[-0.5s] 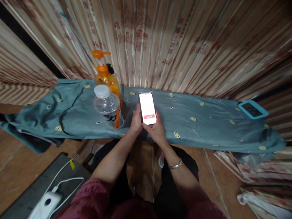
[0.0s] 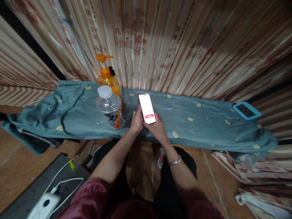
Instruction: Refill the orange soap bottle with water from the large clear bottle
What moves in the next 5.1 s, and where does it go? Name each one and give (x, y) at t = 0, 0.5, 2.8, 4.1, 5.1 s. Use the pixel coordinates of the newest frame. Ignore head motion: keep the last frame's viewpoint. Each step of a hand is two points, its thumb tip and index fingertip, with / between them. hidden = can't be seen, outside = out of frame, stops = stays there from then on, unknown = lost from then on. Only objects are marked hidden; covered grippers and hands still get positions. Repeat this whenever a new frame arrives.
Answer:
smartphone: (147, 108) (153, 107) hidden (230, 126) (230, 126)
left hand: (140, 104)/(149, 104) (144, 104)/(151, 105) (146, 111)/(151, 113) (116, 130)/(97, 116) (121, 115)/(105, 103)
right hand: (143, 122)/(154, 112) (150, 118)/(155, 113) unknown

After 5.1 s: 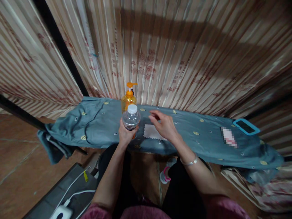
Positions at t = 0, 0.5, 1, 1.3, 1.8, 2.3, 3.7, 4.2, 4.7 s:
white bottle cap: (132, 109) (131, 108) (132, 110) (141, 100) (183, 136) hidden (185, 137) stops
orange soap bottle: (129, 102) (129, 102) (129, 102) (129, 102) (129, 102) (129, 102) (160, 119) (158, 118) (157, 120)
orange pump dispenser with tube: (130, 89) (130, 89) (130, 89) (130, 89) (130, 89) (130, 89) (171, 101) (169, 99) (168, 100)
left hand: (138, 127)/(125, 116) (138, 127)/(125, 116) (138, 127)/(126, 117) (137, 127)/(126, 117) (138, 127)/(125, 117) (137, 127)/(124, 117) (133, 130)/(112, 114) (164, 122)/(154, 105) (162, 122)/(155, 114)
right hand: (149, 117)/(148, 113) (124, 108)/(134, 109) (134, 111)/(130, 110) (140, 105)/(140, 99) (180, 134)/(182, 132) (158, 115)/(161, 108) (163, 107)/(166, 107) (163, 106)/(163, 104) (161, 108)/(164, 105)

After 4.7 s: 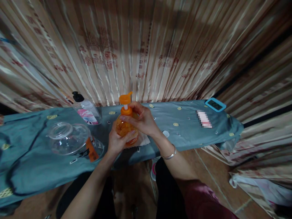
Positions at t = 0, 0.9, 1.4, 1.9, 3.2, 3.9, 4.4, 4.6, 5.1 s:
orange soap bottle: (127, 128) (128, 127) (128, 128) (129, 127) (130, 129) (133, 127) stops
orange pump dispenser with tube: (126, 106) (130, 107) (130, 107) (128, 107) (132, 107) (142, 94) (142, 93) (147, 91) (255, 94)
left hand: (133, 129)/(123, 120) (136, 132)/(126, 121) (137, 132)/(127, 121) (136, 132)/(127, 121) (137, 133)/(128, 122) (139, 134)/(130, 122) (139, 134)/(131, 123) (139, 134)/(131, 123) (137, 133)/(129, 122)
right hand: (120, 118)/(126, 111) (124, 122)/(130, 108) (125, 121)/(130, 112) (127, 121)/(129, 113) (126, 120)/(130, 112) (134, 106)/(139, 98) (136, 107)/(139, 94) (141, 105)/(141, 95) (283, 97)/outside

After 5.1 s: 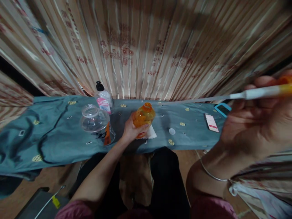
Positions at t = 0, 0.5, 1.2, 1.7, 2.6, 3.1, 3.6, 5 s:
large clear plastic bottle: (98, 125) (98, 125) (98, 125) (98, 125) (138, 158) (177, 163) (181, 144) (174, 138)
orange pump dispenser with tube: (269, 91) (191, 121) (181, 125) stops
left hand: (147, 124)/(140, 114) (148, 124)/(138, 111) (148, 132)/(133, 110) (109, 140)/(69, 129) (156, 180)/(148, 160) (168, 184)/(160, 131) (150, 125)/(136, 105) (150, 127)/(142, 113)
right hand: outside (188, 122)/(190, 123) (180, 128)/(187, 122) (151, 163)/(154, 149) (165, 155)/(148, 155) (192, 176)/(174, 164) (196, 160)/(180, 149) (196, 155)/(185, 147)

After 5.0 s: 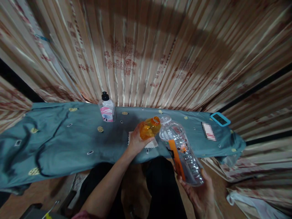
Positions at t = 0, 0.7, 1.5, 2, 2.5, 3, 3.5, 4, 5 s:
large clear plastic bottle: (181, 151) (182, 154) (181, 155) (183, 157) (183, 159) (183, 160) hidden hidden (178, 163)
right hand: (200, 168)/(188, 159) (201, 171)/(192, 161) (201, 175)/(193, 165) (203, 187)/(199, 174) (202, 194)/(194, 169) (201, 195)/(195, 171) unknown

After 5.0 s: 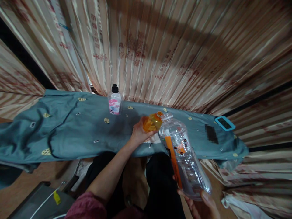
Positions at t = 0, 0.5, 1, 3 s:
large clear plastic bottle: (183, 155) (182, 158) (183, 158) (177, 161)
right hand: (201, 186)/(195, 179) (202, 192)/(189, 174) (204, 198)/(193, 175) (197, 203)/(181, 181)

